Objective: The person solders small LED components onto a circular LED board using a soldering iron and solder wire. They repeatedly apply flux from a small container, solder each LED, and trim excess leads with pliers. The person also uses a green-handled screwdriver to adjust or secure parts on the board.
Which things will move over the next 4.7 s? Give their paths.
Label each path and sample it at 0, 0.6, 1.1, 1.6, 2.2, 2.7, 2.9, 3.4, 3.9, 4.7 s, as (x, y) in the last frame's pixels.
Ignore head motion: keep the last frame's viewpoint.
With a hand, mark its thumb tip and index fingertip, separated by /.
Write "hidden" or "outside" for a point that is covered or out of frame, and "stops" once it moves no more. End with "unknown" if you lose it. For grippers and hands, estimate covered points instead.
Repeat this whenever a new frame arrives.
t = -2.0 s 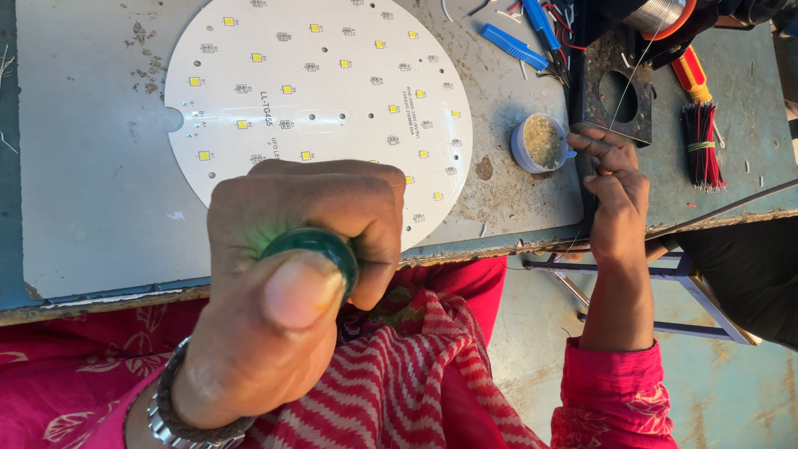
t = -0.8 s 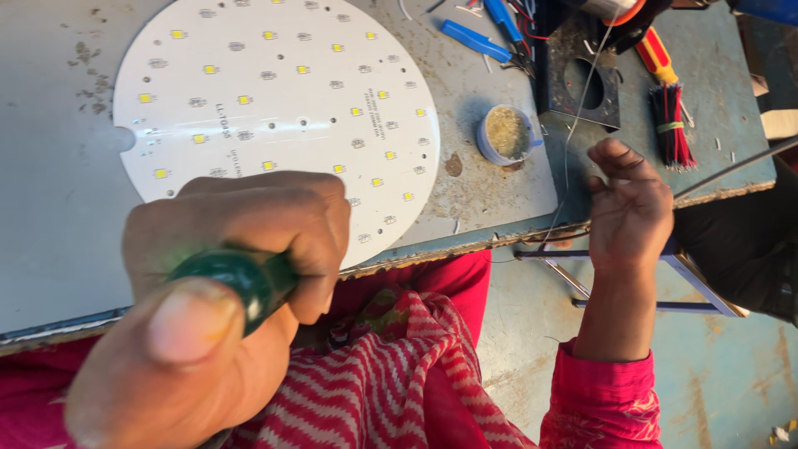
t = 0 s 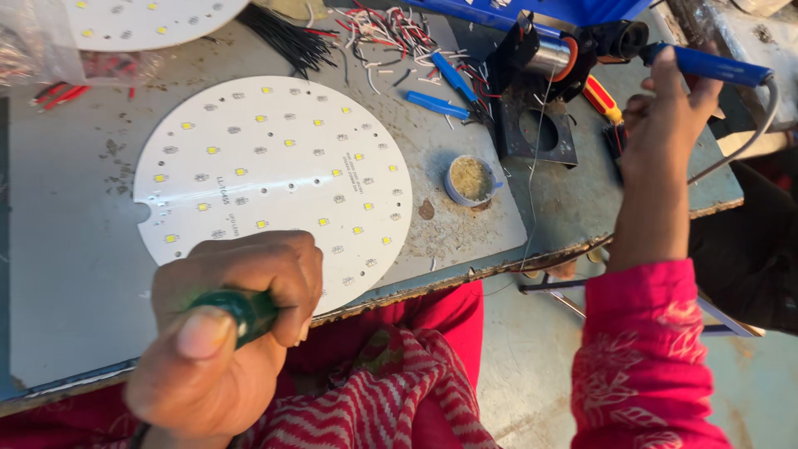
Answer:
green-handled screwdriver: (239, 312) (283, 310) (312, 307) (308, 308) (302, 317) (306, 317) (305, 317) (314, 307) (325, 299) (321, 304)
blue-handled soldering iron: (667, 57) (688, 191) (577, 152) (584, 99) (440, 16) (431, 21) (426, 23) (488, 194) (335, 279) (318, 292)
left hand: (205, 322)/(278, 337) (276, 322)/(327, 330) (326, 308)/(343, 318) (304, 326)/(345, 329) (299, 335)/(342, 343) (311, 331)/(344, 341) (306, 331)/(342, 340) (331, 305)/(350, 330) (354, 290)/(358, 323) (359, 296)/(352, 328)
right hand: (667, 61)/(697, 52) (716, 190)/(707, 201) (596, 143)/(574, 155) (602, 84)/(606, 91) outside/(450, 11) outside/(444, 12) outside/(442, 18) (566, 179)/(568, 187) (446, 277)/(456, 263) (422, 298)/(436, 288)

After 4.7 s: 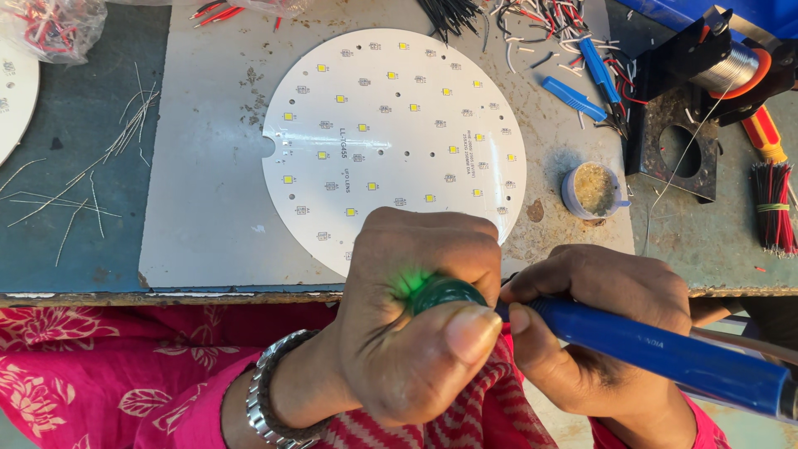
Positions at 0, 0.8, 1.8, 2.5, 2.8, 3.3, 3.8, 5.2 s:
blue-handled soldering iron: (561, 319) (560, 309) (560, 310) (561, 313) (557, 313) (563, 311) (581, 315) (628, 299)
right hand: (514, 306)/(530, 299) (519, 295)/(534, 289) (518, 298)/(533, 288) (520, 300)/(534, 292) (514, 301)/(526, 291) (519, 298)/(532, 290) (528, 296)/(543, 290) (605, 282)/(608, 276)

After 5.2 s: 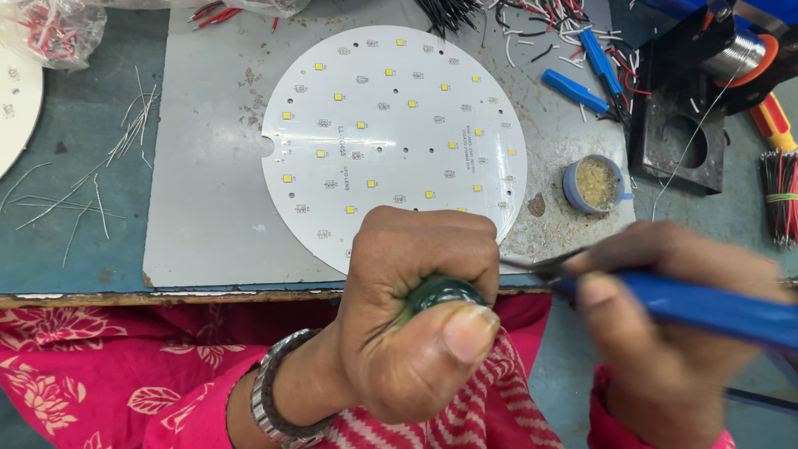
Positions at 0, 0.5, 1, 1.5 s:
green-handled screwdriver: (443, 294) (374, 310) (338, 326) (129, 342)
blue-handled soldering iron: (623, 291) outside outside hidden
left hand: (509, 307)/(450, 318) (418, 324)/(382, 330) (402, 361)/(360, 339) (235, 403)/(213, 389)
right hand: (603, 274)/(607, 267) outside (687, 110)/(708, 96) (583, 80)/(635, 32)

